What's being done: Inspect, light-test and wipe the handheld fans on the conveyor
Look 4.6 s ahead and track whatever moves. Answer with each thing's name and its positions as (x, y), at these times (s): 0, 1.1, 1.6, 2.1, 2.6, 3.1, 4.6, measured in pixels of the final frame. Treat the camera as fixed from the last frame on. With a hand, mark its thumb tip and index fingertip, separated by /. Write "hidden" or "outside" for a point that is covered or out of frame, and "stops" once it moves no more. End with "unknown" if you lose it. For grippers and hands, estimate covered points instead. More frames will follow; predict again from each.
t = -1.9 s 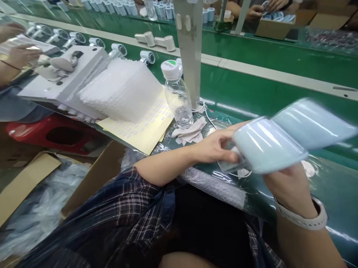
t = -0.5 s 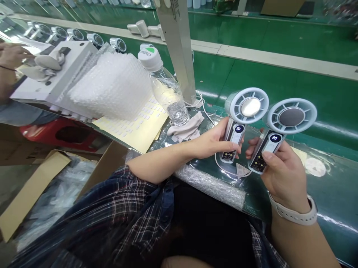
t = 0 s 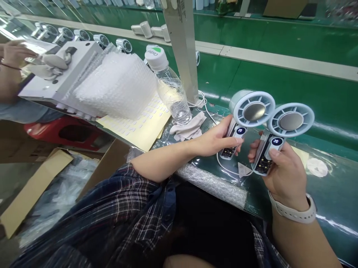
light blue handheld fan: (244, 123) (239, 121) (239, 121) (247, 127) (241, 132) (243, 129) (243, 147)
light blue handheld fan: (281, 134) (275, 136) (277, 133) (290, 134) (277, 140) (284, 144) (287, 167)
left hand: (248, 140)/(240, 127) (249, 133)/(237, 121) (234, 116)/(232, 119) (243, 127)/(235, 125) (251, 150)/(248, 137) (243, 132)/(246, 128) (243, 142)/(261, 138)
right hand: (265, 145)/(260, 142) (268, 141)/(258, 142) (270, 146)/(260, 141) (305, 137)/(269, 134) (285, 139)/(265, 139) (297, 144)/(278, 138) (260, 171)/(280, 143)

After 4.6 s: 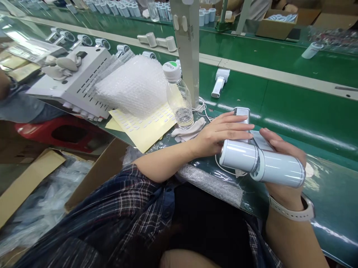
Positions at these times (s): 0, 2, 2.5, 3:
stack of bubble wrap bags: (133, 88) (133, 88) (153, 97) (134, 103)
left hand: (240, 143)/(255, 139) (148, 31)/(157, 37) (139, 69)/(132, 65) (124, 63)/(111, 66)

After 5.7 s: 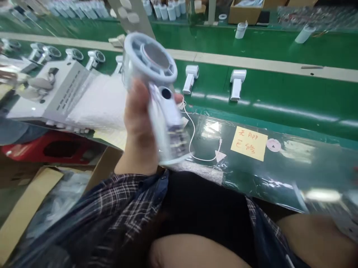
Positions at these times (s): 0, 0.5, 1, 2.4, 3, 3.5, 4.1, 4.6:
light blue handheld fan: (158, 97) (228, 140) (331, 156) (319, 157) hidden hidden hidden hidden
light blue handheld fan: hidden (247, 141) outside hidden hidden hidden hidden hidden
light blue handheld fan: (191, 77) (191, 77) (191, 77) (194, 121) (182, 116) (175, 118) (174, 120) (222, 143)
light blue handheld fan: (237, 83) (237, 83) (237, 83) (211, 118) (195, 112) (190, 111) (194, 110) (242, 119)
white charging cable: (193, 155) (193, 155) (193, 155) (193, 155) (195, 165) (194, 168) (195, 167) (207, 159)
left hand: (146, 82)/(153, 63) (236, 151)/(221, 114) (223, 143)/(225, 128) (199, 112)/(214, 125) (177, 103)/(202, 121) (171, 110)/(199, 125) (175, 122)/(203, 131) (218, 154)/(222, 144)

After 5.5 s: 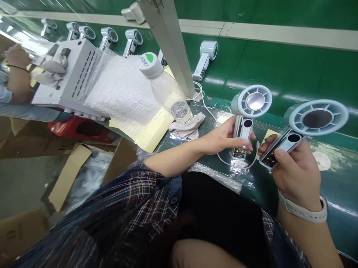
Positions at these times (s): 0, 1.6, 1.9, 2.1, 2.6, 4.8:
light blue handheld fan: (247, 119) (246, 119) (246, 118) (250, 123) (259, 136) (248, 136)
light blue handheld fan: (302, 130) (298, 133) (283, 137) (275, 139) stops
black round sticker: (248, 124) (245, 127) (248, 126) hidden hidden (298, 119)
left hand: (254, 143)/(248, 127) (255, 136)/(245, 126) (258, 136)/(243, 121) (249, 122)/(244, 127) (254, 136)/(247, 140) (245, 123)/(245, 135)

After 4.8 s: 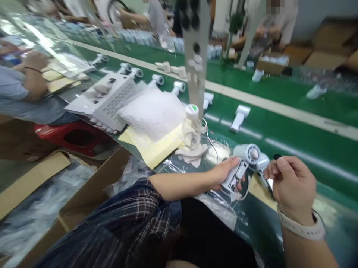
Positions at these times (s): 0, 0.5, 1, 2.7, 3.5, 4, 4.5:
light blue handheld fan: (242, 168) (244, 160) (235, 152) (270, 87) stops
light blue handheld fan: (264, 175) (264, 175) (264, 175) (264, 175) (257, 170) (237, 159) (227, 152)
light blue handheld fan: (241, 117) (241, 117) (241, 117) hidden (282, 166) (248, 161) (238, 148)
white charging cable: (215, 153) (215, 153) (215, 153) (215, 153) (215, 153) (215, 153) (220, 188)
black round sticker: (277, 157) (198, 22) hidden hidden hidden hidden hidden
left hand: (241, 155)/(241, 165) (242, 151)/(243, 160) (232, 144)/(233, 151) (235, 180)/(246, 170) (254, 175)/(255, 174) (243, 170)/(243, 159) (222, 153)/(235, 156)
right hand: (277, 155)/(276, 162) (203, 23)/(205, 42) (242, 57)/(258, 74) unknown

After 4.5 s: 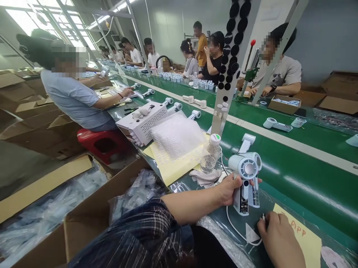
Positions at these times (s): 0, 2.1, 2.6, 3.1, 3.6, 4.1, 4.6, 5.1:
light blue handheld fan: (244, 181) hidden (242, 190) (241, 189) (243, 191) (242, 190) (242, 189) (279, 171)
light blue handheld fan: (255, 179) hidden (256, 198) (255, 198) (257, 200) (255, 200) (254, 201) (273, 202)
stack of bubble wrap bags: (178, 136) (185, 137) (185, 137) (182, 141) (177, 146) (171, 140) (169, 135) (169, 135)
white charging cable: (232, 226) (225, 215) stops
left hand: (239, 180)/(251, 188) (181, 118)/(177, 115) (190, 129)/(186, 115) unknown

